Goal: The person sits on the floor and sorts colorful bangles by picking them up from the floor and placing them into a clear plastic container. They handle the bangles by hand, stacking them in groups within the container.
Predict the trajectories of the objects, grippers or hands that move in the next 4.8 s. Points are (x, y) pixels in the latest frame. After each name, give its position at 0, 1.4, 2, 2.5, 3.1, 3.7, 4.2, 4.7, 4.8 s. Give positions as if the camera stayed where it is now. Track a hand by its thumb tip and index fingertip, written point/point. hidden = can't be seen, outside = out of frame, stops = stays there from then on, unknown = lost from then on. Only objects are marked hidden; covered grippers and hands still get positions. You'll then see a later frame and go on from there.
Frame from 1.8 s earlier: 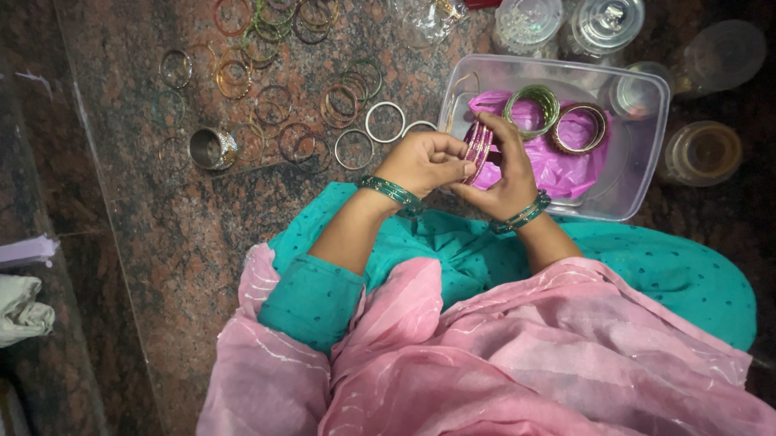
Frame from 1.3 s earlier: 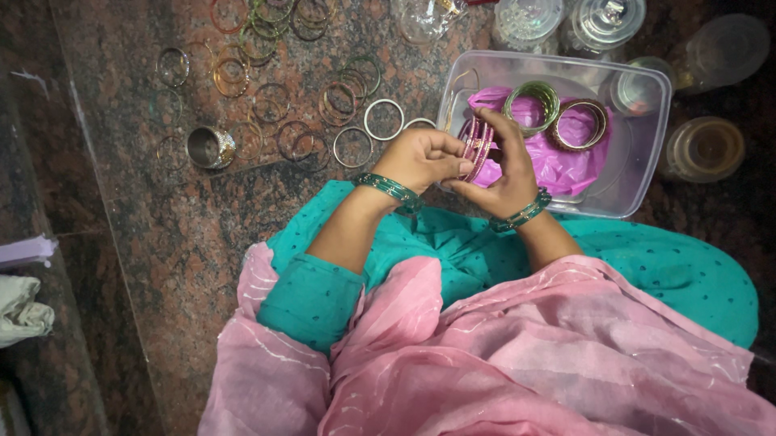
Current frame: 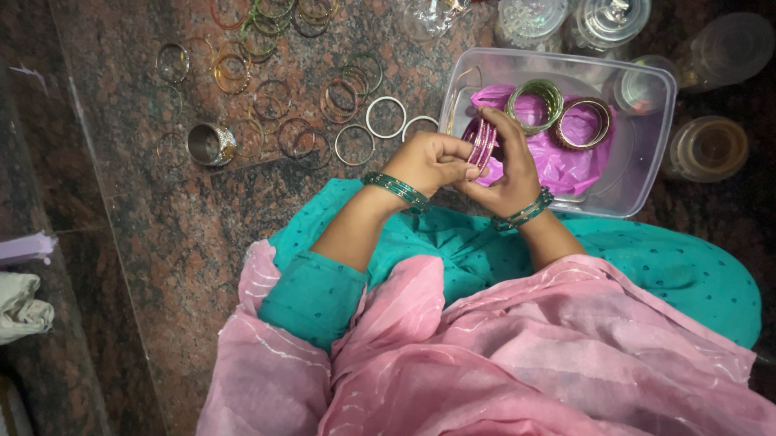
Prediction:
stack of pink bangles: (481, 143) (482, 147) (477, 158) (479, 156) (477, 165) (470, 161) (472, 167) (475, 159) (475, 157)
left hand: (473, 171)/(484, 163) (490, 173)/(496, 171) (470, 135)/(475, 143) (293, 92)/(292, 90) (275, 29)/(263, 5) outside outside outside outside
right hand: (455, 176)/(487, 109) (459, 191)/(473, 120) (451, 187)/(478, 118) (453, 187)/(480, 118) (450, 195)/(478, 121) (442, 195)/(467, 118) (444, 200)/(470, 124) (446, 196)/(472, 118) (447, 193)/(473, 116)

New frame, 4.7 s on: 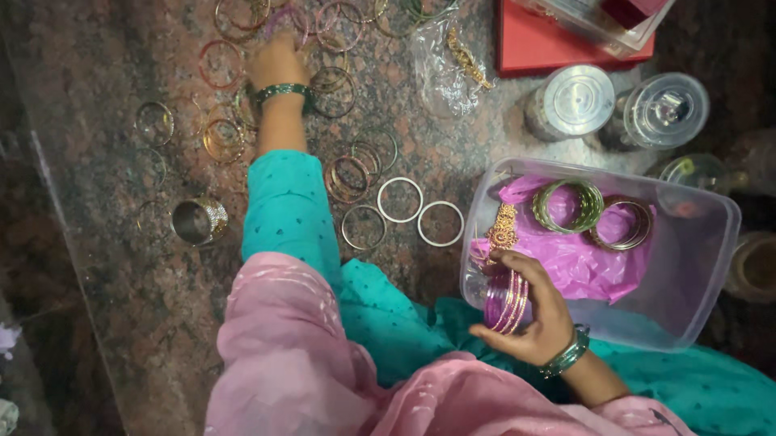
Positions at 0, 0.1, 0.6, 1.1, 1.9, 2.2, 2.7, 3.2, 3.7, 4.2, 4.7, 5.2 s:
stack of pink bangles: (507, 299) (508, 297) (507, 299) (505, 318) (486, 313) (492, 306) (561, 288) (567, 283) (566, 287) (562, 288) (554, 279) (549, 278)
thin pink bangle: (289, 27) (286, 25) (293, 49) (319, 126) (334, 175) (333, 156) (505, 213) (555, 280) (555, 286) (544, 259) (539, 267) (533, 277)
left hand: (306, 52)/(292, 46) (300, 56)/(294, 44) (288, 60)/(284, 58) (321, 138)/(322, 137) (358, 176)/(348, 172) (355, 165)/(344, 165) (500, 238)/(496, 221) (539, 303)/(543, 279) (535, 306)/(542, 287) (523, 289)/(530, 271) (530, 300)/(538, 268) (532, 305)/(541, 274)
right hand: (474, 332)/(505, 257) (475, 329)/(506, 255) (476, 330)/(506, 257) (472, 346)/(504, 275) (457, 340)/(486, 275) (461, 331)/(494, 269) (511, 310)/(576, 245) (520, 307)/(582, 241) (518, 308)/(578, 244) (512, 309)/(574, 245) (512, 310)/(562, 246) (502, 312)/(560, 240)

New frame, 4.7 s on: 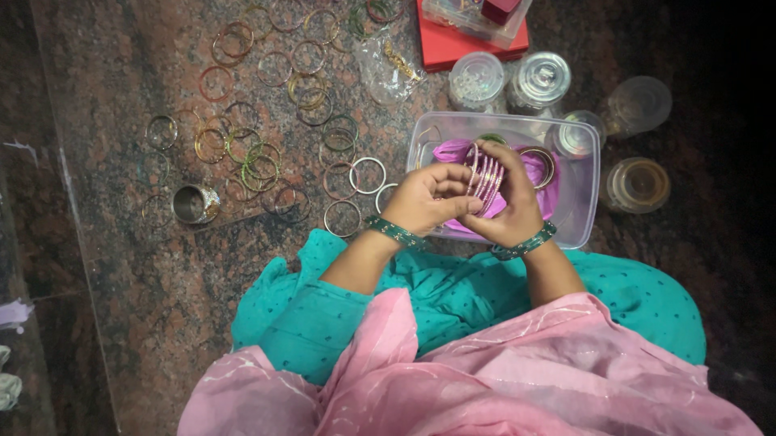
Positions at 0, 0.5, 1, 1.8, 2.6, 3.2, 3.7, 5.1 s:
stack of pink bangles: (487, 180) (482, 178) (481, 176) (477, 184) (479, 184) (478, 186) (459, 225) (466, 185)
thin pink bangle: (473, 170) (468, 172) (464, 169) (463, 179) (463, 179) (455, 175) (447, 157) (421, 162)
left hand: (473, 204)/(476, 180) (474, 204)/(478, 182) (469, 200)/(473, 177) (468, 211)/(477, 190) (460, 192)/(473, 193) (452, 183)/(465, 190) (448, 208)/(453, 196) (432, 173)/(437, 182)
right hand: (459, 214)/(486, 146) (452, 215)/(484, 140) (451, 215)/(486, 145) (451, 228)/(480, 154) (448, 223)/(479, 150) (447, 224)/(480, 152) (459, 262)/(447, 181) (463, 214)/(459, 163)

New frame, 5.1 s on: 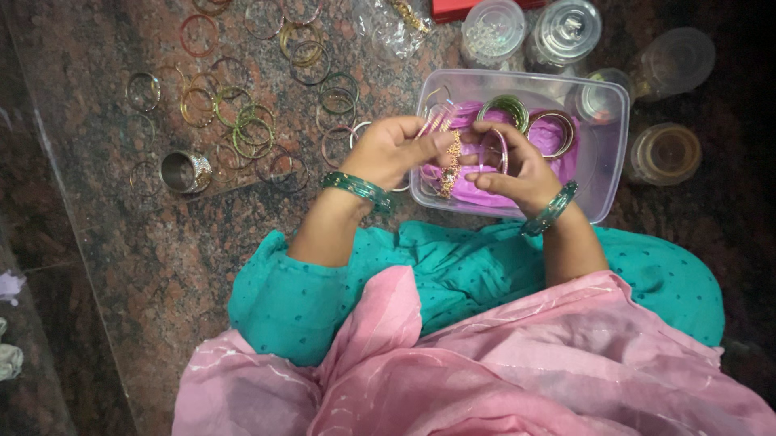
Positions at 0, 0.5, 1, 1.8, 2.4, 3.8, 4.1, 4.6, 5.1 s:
stack of pink bangles: (483, 151) (474, 140) (484, 153) (486, 153) (483, 152) (459, 156) (465, 158) stops
thin pink bangle: (434, 125) (451, 133) (469, 147) (469, 146) (467, 146) hidden hidden hidden hidden
left hand: (446, 138)/(451, 148) (465, 161)/(476, 146) (478, 182)/(491, 171) (475, 181)/(486, 173) (473, 178)/(486, 168) (470, 152)/(481, 162) (479, 158)/(489, 172) stops
right hand: (478, 183)/(475, 125) (468, 193)/(492, 114) (471, 195)/(489, 121) (472, 193)/(491, 119) (468, 197)/(489, 117) (448, 198)/(459, 124) (449, 202)/(458, 127) (453, 201)/(462, 130) (451, 202)/(462, 132)

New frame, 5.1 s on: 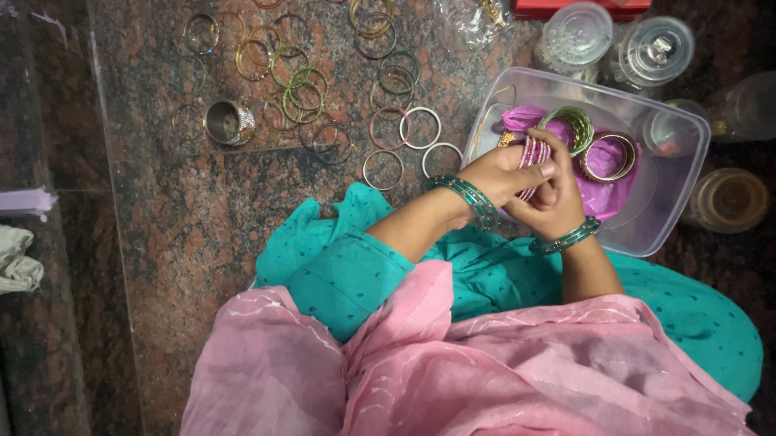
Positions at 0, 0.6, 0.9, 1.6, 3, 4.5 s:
stack of pink bangles: (533, 163) (551, 159) (573, 151) (569, 150) (545, 165) (611, 151)
left hand: (549, 168)/(554, 180) (525, 130)/(532, 127) (408, 53)/(414, 44) (398, 69)/(396, 58) (544, 175)/(551, 167) (503, 151)/(500, 124)
right hand: (504, 202)/(532, 134) (516, 190)/(561, 126) (533, 172)/(585, 123) (528, 170)/(582, 122) (519, 199)/(555, 129) (584, 183)/(639, 132)

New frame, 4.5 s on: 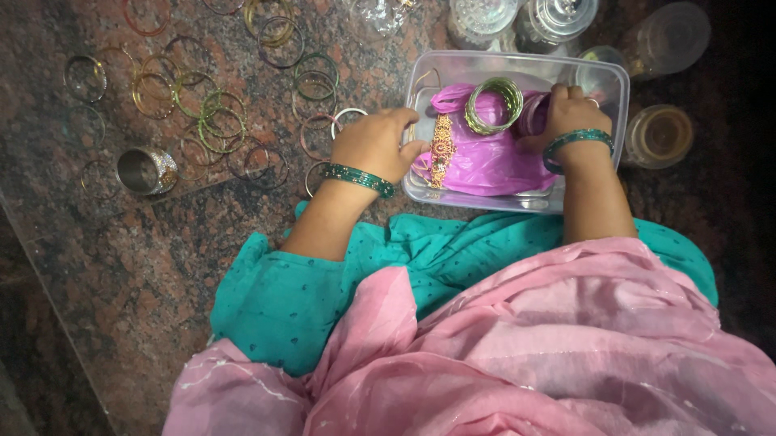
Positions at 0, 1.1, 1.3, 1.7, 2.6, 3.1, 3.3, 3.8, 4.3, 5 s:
right hand: (522, 152)/(562, 89) (526, 145)/(562, 84) (527, 143)/(561, 83) (527, 143)/(565, 84) (527, 133)/(569, 82) (529, 138)/(572, 89) (532, 138)/(572, 84) (528, 119)/(566, 84) (540, 116)/(555, 94) (519, 122)/(543, 88)

